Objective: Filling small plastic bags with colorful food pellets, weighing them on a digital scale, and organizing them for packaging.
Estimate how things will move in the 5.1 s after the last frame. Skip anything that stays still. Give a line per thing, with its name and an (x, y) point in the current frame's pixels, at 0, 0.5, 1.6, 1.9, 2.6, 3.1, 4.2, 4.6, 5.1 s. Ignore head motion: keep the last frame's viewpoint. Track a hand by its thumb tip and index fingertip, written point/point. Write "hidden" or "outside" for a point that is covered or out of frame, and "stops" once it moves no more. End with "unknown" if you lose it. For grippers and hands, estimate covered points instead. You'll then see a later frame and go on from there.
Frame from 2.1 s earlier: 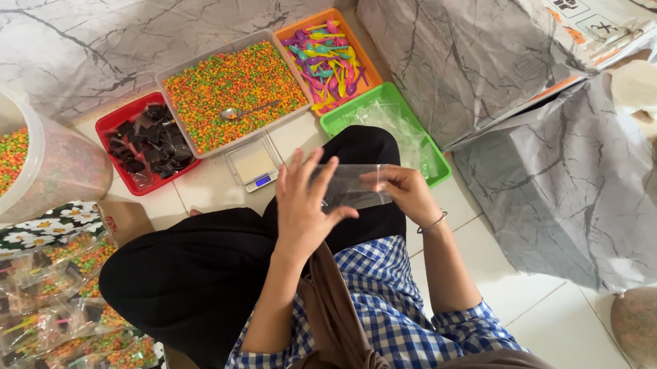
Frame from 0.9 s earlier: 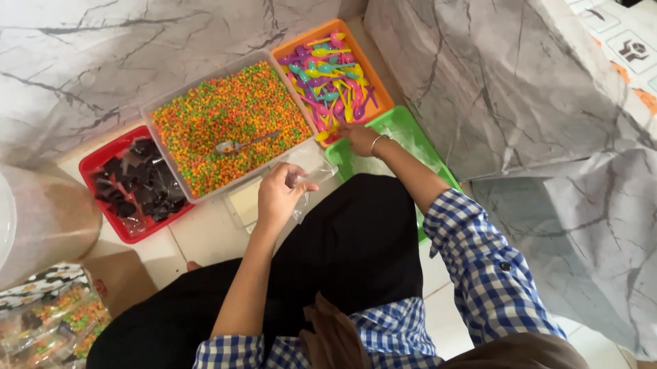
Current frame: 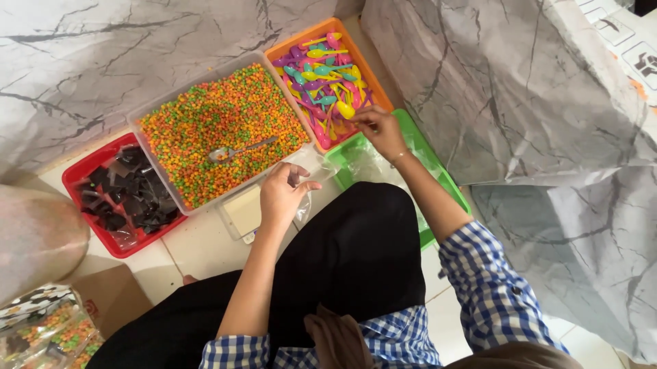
small clear zip bag: (313, 182) (328, 208) (258, 302) (252, 302) (242, 237) (201, 184) (181, 178) stops
yellow plastic spoon: (348, 112) (333, 193) (251, 315) (249, 323) (240, 248) (188, 183) (169, 183) (164, 182) (163, 181)
metal spoon: (236, 152) (236, 152) (236, 152) (236, 152) (236, 152) (266, 161) (269, 161) (265, 109) (234, 118)
left hand: (325, 186)/(306, 177) (339, 218)/(316, 198) (264, 305)/(258, 282) (265, 306)/(262, 285) (265, 248)/(238, 212) (205, 193)/(183, 169) (194, 180)/(165, 166) (187, 179)/(163, 167) (193, 177)/(149, 161)
right hand: (359, 126)/(352, 119) (351, 184)/(349, 175) (295, 296)/(278, 276) (277, 330)/(268, 302) (258, 250)/(246, 234) (299, 155)/(301, 151) (295, 163)/(296, 158) (298, 116)/(292, 112) (264, 119)/(257, 113)

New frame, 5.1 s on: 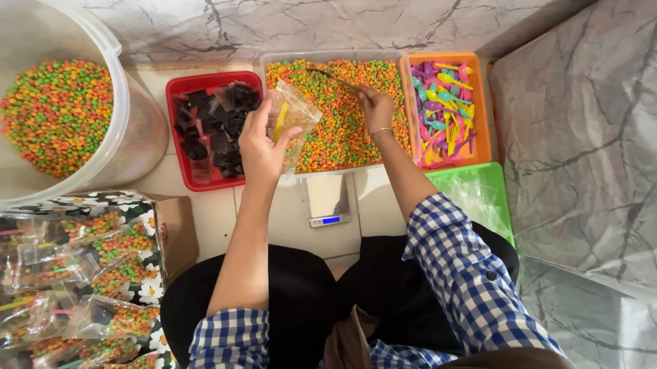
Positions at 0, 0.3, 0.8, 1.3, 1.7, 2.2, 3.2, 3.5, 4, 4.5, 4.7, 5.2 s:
small clear zip bag: (291, 121) (296, 120) (306, 137) (308, 142) (309, 144) (315, 142) (312, 129) (290, 122) (294, 122) (306, 138) (310, 143) (317, 145)
yellow plastic spoon: (279, 121) (284, 123) (297, 136) (300, 138) (304, 141) hidden hidden (284, 125) (292, 132) (303, 148) (307, 153) (308, 149)
metal spoon: (334, 78) (340, 112) (349, 144) (363, 127) (356, 132) (348, 131) (339, 128) (365, 99) (340, 157) (355, 143) (366, 129) (348, 140)
left hand: (305, 128)/(273, 93) (306, 133)/(284, 110) (308, 150)/(302, 128) (307, 155)/(303, 130) (310, 158)/(305, 129) (313, 159)/(305, 126) (328, 154)/(294, 105) (310, 135)/(270, 100) (310, 135)/(276, 102) (311, 159)/(292, 117) (314, 165)/(296, 120) (323, 170)/(301, 119)
right hand: (362, 93)/(358, 84) (358, 118)/(353, 113) (371, 142)/(368, 139) (397, 123)/(395, 118) (389, 124)/(386, 119) (377, 123)/(371, 120) (365, 130)/(360, 123) (413, 105)/(404, 98) (365, 150)/(359, 149) (391, 139)/(385, 137) (407, 126)/(401, 125) (382, 132)/(375, 132)

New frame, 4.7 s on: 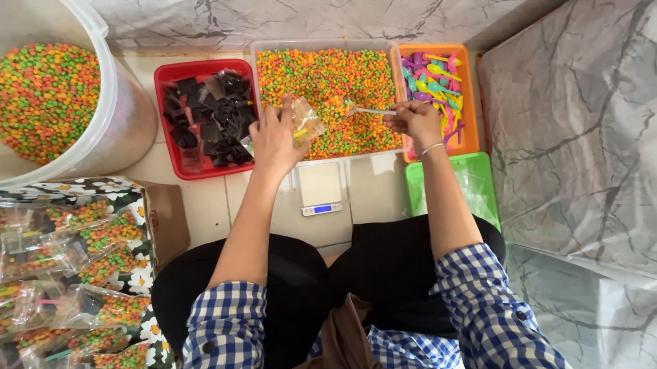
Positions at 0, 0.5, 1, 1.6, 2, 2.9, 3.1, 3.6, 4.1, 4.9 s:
small clear zip bag: (303, 123) (310, 125) (306, 113) (280, 103) (289, 103) (295, 121) (297, 122) (298, 114) (273, 101) (290, 104)
yellow plastic spoon: (300, 133) (301, 129) (303, 125) (284, 109) (287, 114) (295, 130) (297, 131) (298, 125) (295, 120) (291, 113)
metal spoon: (359, 110) (342, 119) (332, 111) (328, 118) (321, 143) (348, 109) (341, 113) (320, 111) (325, 125) (322, 144)
left hand: (307, 146)/(289, 99) (316, 151)/(294, 98) (321, 134)/(292, 93) (297, 113)/(269, 87) (306, 120)/(268, 75) (306, 140)/(286, 99) (308, 144)/(286, 99) (312, 134)/(280, 87) (286, 115)/(268, 89) (304, 119)/(270, 74)
right hand: (401, 107)/(395, 107) (375, 113)/(369, 112) (363, 119)/(353, 111) (359, 120)/(353, 114) (342, 138)/(336, 137) (388, 109)/(382, 108) (379, 111)/(371, 110) (358, 118)/(348, 111) (359, 125)/(352, 120) (344, 139)/(336, 138)

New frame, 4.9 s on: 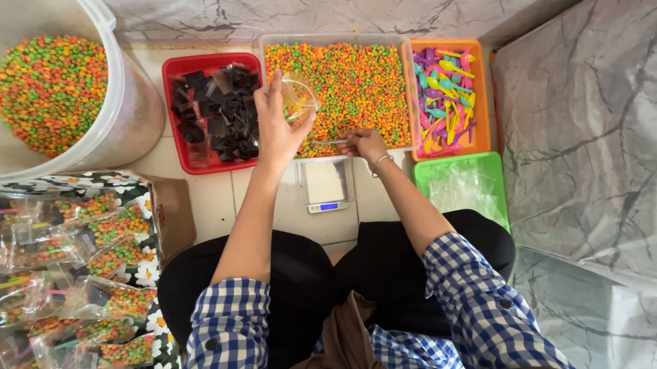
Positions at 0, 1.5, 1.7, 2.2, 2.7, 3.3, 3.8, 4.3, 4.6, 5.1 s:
small clear zip bag: (297, 101) (301, 109) (300, 108) (285, 102) (293, 102) (296, 114) (299, 110) (300, 109) (315, 118) (336, 148)
metal spoon: (327, 142) (325, 108) (327, 109) (353, 96) (344, 126) (352, 101) (345, 89) (346, 121) stops
left hand: (311, 117)/(278, 71) (323, 122)/(284, 77) (318, 121)/(287, 81) (299, 103)/(281, 79) (311, 111)/(281, 75) (312, 133)/(291, 97) (317, 127)/(287, 90) (326, 123)/(288, 93) (341, 131)/(302, 102) (326, 158)/(317, 156)
right hand: (350, 138)/(342, 137) (357, 124)/(344, 118) (369, 120)/(346, 118) (388, 103)/(381, 97) (364, 127)/(363, 125) (394, 106)/(387, 104) (394, 100)/(384, 92) (365, 128)/(377, 109) (333, 146)/(337, 114) (356, 158)/(355, 149)

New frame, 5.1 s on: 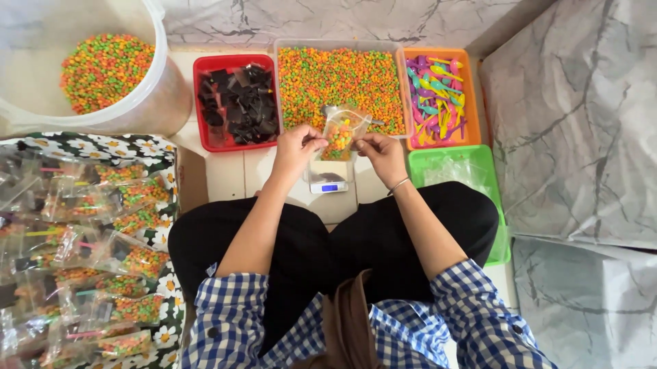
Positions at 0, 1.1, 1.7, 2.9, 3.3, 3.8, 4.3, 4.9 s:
small clear zip bag: (340, 136) (353, 197) (318, 163) (312, 164) (312, 164) (302, 161) (331, 187) (284, 154)
left hand: (330, 141)/(323, 140) (358, 216)/(319, 173) (298, 164)/(293, 165) (276, 161)/(272, 167) (288, 163)/(282, 164) (303, 164)/(301, 165) (335, 183)/(332, 184) (313, 168)/(267, 136)
right hand: (357, 144)/(356, 137) (361, 201)/(360, 189) (406, 147)/(400, 136) (403, 130)/(405, 146) (402, 128)/(403, 145) (392, 137)/(391, 144) (353, 189)/(346, 172) (297, 179)/(298, 167)

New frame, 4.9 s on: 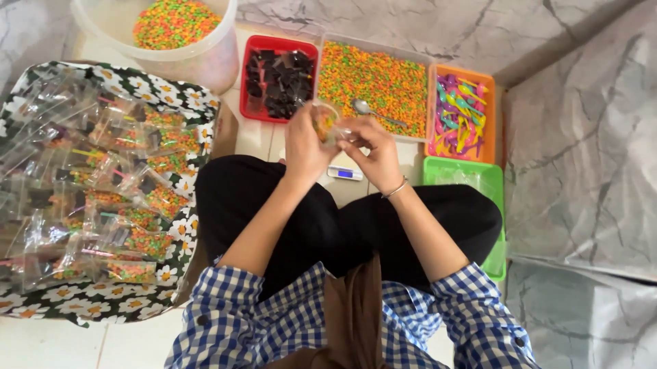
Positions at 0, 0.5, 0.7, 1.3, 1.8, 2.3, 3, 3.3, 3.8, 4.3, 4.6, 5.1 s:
small clear zip bag: (325, 124) (229, 76) (235, 72) (224, 68) (256, 76) (323, 120) (391, 169) (404, 184) (435, 208) (465, 247) (490, 244) (485, 233)
dark chocolate sachet: hidden hidden hidden hidden (308, 92) (385, 109) (431, 165) (428, 188) (438, 215) (475, 243) (501, 251) (495, 236)
left hand: (346, 144)/(316, 104) (255, 77)/(225, 65) (254, 72)/(227, 60) (239, 64)/(216, 54) (283, 88)/(243, 58) (345, 130)/(315, 93) (417, 187)/(396, 145) (426, 201)/(419, 159) (446, 221)/(439, 170) (480, 267)/(464, 238) (493, 262)/(481, 247) (488, 250)/(483, 240)
right hand: (335, 141)/(339, 130) (308, 116)/(302, 110) (297, 122)/(295, 121) (284, 113)/(284, 109) (310, 96)/(305, 87) (375, 100)/(380, 88) (446, 154)/(451, 145) (439, 176)/(449, 168) (454, 227)/(454, 216) (492, 245)/(499, 255) (527, 255)/(514, 258) (495, 254)/(501, 247)

